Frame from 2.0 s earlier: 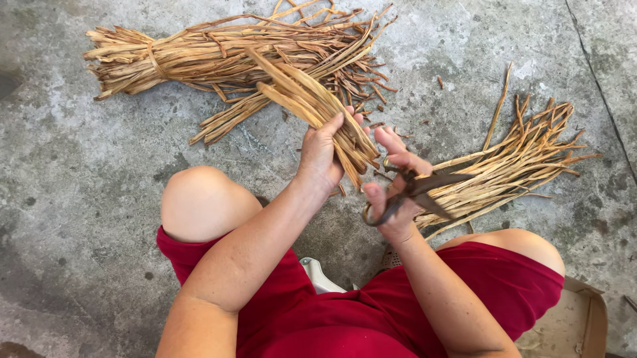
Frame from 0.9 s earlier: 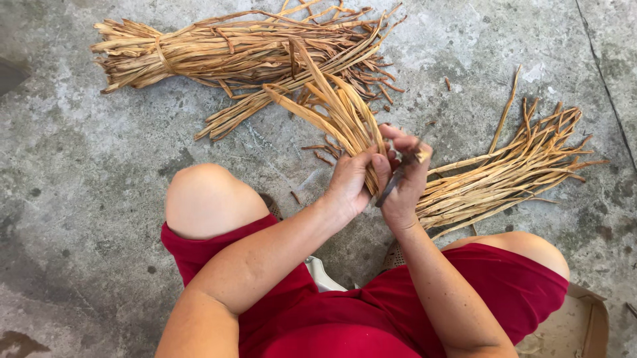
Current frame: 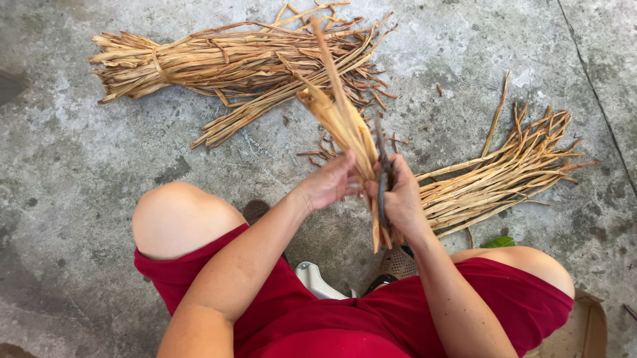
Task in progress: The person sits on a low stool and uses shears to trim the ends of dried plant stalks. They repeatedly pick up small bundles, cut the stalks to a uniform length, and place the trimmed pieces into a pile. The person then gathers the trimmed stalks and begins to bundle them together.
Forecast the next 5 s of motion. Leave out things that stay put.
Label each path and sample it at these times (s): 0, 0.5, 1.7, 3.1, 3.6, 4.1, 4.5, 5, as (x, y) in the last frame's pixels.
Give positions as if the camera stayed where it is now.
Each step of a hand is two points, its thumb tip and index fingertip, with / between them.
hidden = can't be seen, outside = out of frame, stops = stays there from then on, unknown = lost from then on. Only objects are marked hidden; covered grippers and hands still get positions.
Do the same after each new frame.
metal shears: (383, 171) (349, 216) (416, 159) (417, 159) (452, 153) (466, 153) (467, 167) (434, 163)
small bunch of dried stalks: (353, 139) (312, 129) (339, 114) (332, 118) (332, 118) (332, 116) (332, 111) (355, 140)
left hand: (354, 153)/(371, 159) (320, 97)/(318, 79) (348, 118)/(369, 129) (328, 143)/(325, 161) (324, 149)/(320, 162) (321, 147)/(324, 142) (320, 140)/(319, 132) (331, 166)/(333, 142)
right hand: (366, 185)/(377, 171) (338, 223)/(345, 207) (388, 177)/(420, 142) (394, 177)/(400, 162) (432, 166)/(427, 144) (432, 160)/(448, 141) (435, 169)/(450, 147) (403, 177)/(424, 148)

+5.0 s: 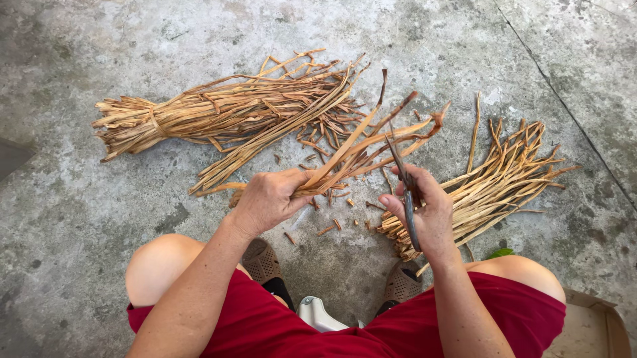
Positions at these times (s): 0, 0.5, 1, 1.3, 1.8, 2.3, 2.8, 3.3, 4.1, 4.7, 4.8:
metal shears: (407, 184) (434, 173) (387, 190) (389, 195) (386, 197) (391, 194) (405, 183) (396, 182) (428, 173) (422, 174) (395, 180)
small bunch of dried stalks: (333, 171) (323, 160) (329, 170) (332, 171) (330, 164) (329, 183) (336, 182) (336, 191) (321, 169) (293, 155) (293, 148)
left hand: (314, 197)/(313, 175) (311, 190)/(306, 179) (315, 200)/(310, 189) (310, 196)/(306, 182) (303, 188)/(308, 173) (318, 205)/(310, 191) (316, 203)/(314, 184) (317, 209)/(318, 192) (293, 183)/(285, 207) (280, 162)/(304, 175) (280, 156)/(315, 164)
right hand: (382, 199)/(397, 172) (411, 177)/(408, 171) (367, 209)/(371, 187) (366, 211)/(374, 189) (364, 214)/(371, 194) (372, 214)/(378, 192) (383, 202)/(385, 186) (379, 200)/(376, 183) (411, 191)/(405, 165) (393, 187)/(397, 170) (362, 200)/(373, 173)

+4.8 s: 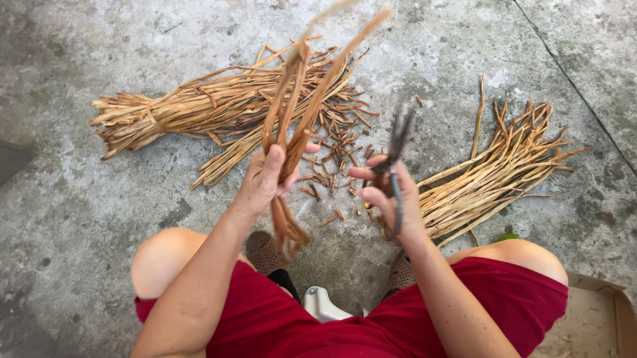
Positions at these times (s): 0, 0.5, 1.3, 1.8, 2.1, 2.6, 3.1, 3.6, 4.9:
metal shears: (393, 169) (350, 183) outside outside outside (546, 154) (498, 119) (518, 96) (421, 160)
small bunch of dried stalks: (287, 139) (326, 144) (556, 151) (501, 172) (492, 174) hidden hidden hidden hidden
small bunch of dried stalks: (251, 141) (251, 141) (251, 141) (251, 141) (251, 141) (288, 125) (294, 136) (322, 96) (311, 136)
left hand: (273, 148)/(311, 155) (312, 130)/(332, 118) (505, 189)/(503, 174) (457, 215)/(447, 193) (449, 208)/(439, 184) (259, 136)/(239, 126) (244, 147)/(237, 137) (315, 109)/(312, 99) (311, 128)/(310, 123)
right hand: (360, 190)/(371, 162) (322, 200)/(336, 176) outside outside outside (554, 107)/(520, 123) (488, 84)/(495, 79) (500, 90)/(502, 83) (393, 185)/(408, 161)

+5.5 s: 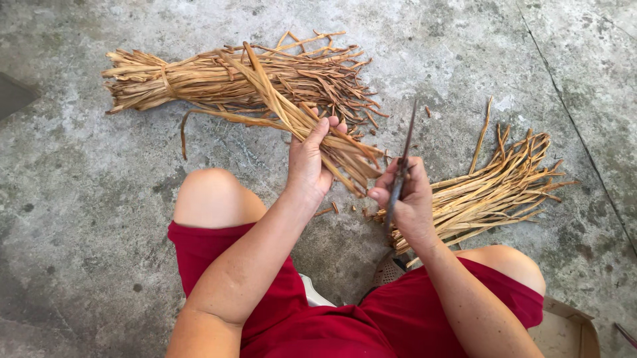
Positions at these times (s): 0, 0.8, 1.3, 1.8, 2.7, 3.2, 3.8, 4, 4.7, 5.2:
metal shears: (402, 167) (439, 131) (407, 146) (508, 115) (484, 126) (346, 186) (383, 141) (378, 141) (377, 163) (358, 167)
small bunch of dried stalks: (304, 124) (258, 121) (286, 137) (341, 152) (296, 124) (293, 127) (334, 144) (342, 150) (287, 132) (296, 136)
left hand: (324, 121)/(315, 111) (273, 119)/(277, 115) (304, 141)/(302, 137) (357, 177)/(357, 172) (300, 99)/(307, 106) (294, 105)/(298, 100) (351, 153)/(350, 148) (360, 159)/(360, 146) (280, 107)/(285, 111) (296, 122)/(303, 127)
right hand: (372, 190)/(394, 169) (415, 140)/(428, 130) (391, 174)/(396, 147) (470, 145)/(477, 129) (446, 123)/(451, 131) (332, 197)/(338, 186) (362, 149)/(369, 143) (360, 150)/(367, 145) (357, 183)/(377, 140) (348, 187)/(359, 149)

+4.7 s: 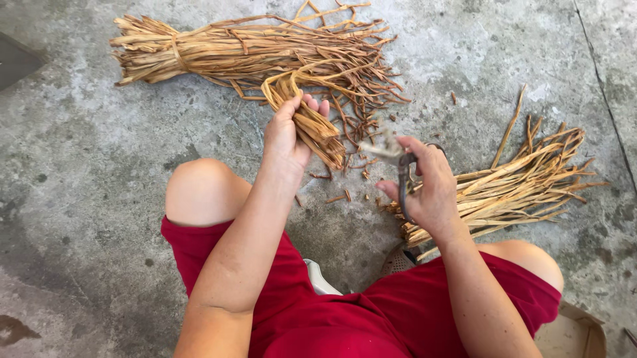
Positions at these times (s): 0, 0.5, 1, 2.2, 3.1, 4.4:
metal shears: (403, 164) (382, 167) (371, 171) (358, 235) (411, 176) (404, 162)
small bunch of dried stalks: (304, 119) (313, 125) (319, 130) (315, 121) (325, 76) (383, 122)
left hand: (299, 93)/(304, 98) (314, 110)/(322, 115) (326, 121)/(333, 126) (325, 67)/(329, 71) (340, 88)/(352, 93) (370, 150)/(373, 140)
right hand: (379, 184)/(406, 138) (368, 187)/(384, 148) (363, 186)/(376, 157) (343, 238)/(347, 224) (385, 190)/(396, 162) (381, 184)/(405, 154)

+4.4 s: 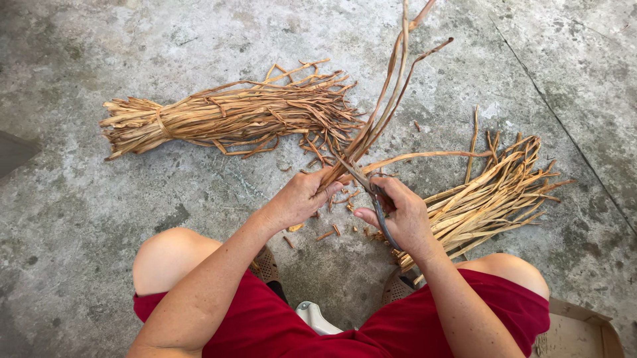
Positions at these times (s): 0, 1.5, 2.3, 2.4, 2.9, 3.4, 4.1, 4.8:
metal shears: (372, 191) (432, 167) (421, 164) (421, 164) (433, 163) (451, 156) (395, 181) (304, 263)
small bunch of dried stalks: (348, 159) (288, 152) (317, 188) (313, 187) (314, 198) (310, 192) (271, 181) (259, 167)
left hand: (341, 185)/(344, 175) (296, 167)/(305, 170) (307, 212)/(317, 219) (305, 210)/(316, 215) (303, 219)/(310, 221) (295, 214)/(305, 218) (280, 195)/(291, 197) (274, 143)/(288, 148)
right hand: (355, 214)/(372, 184) (416, 176)/(415, 164) (404, 180)/(402, 164) (405, 180)/(403, 167) (426, 185)/(416, 160) (434, 168)/(425, 159) (371, 183)/(373, 183) (311, 223)/(324, 199)

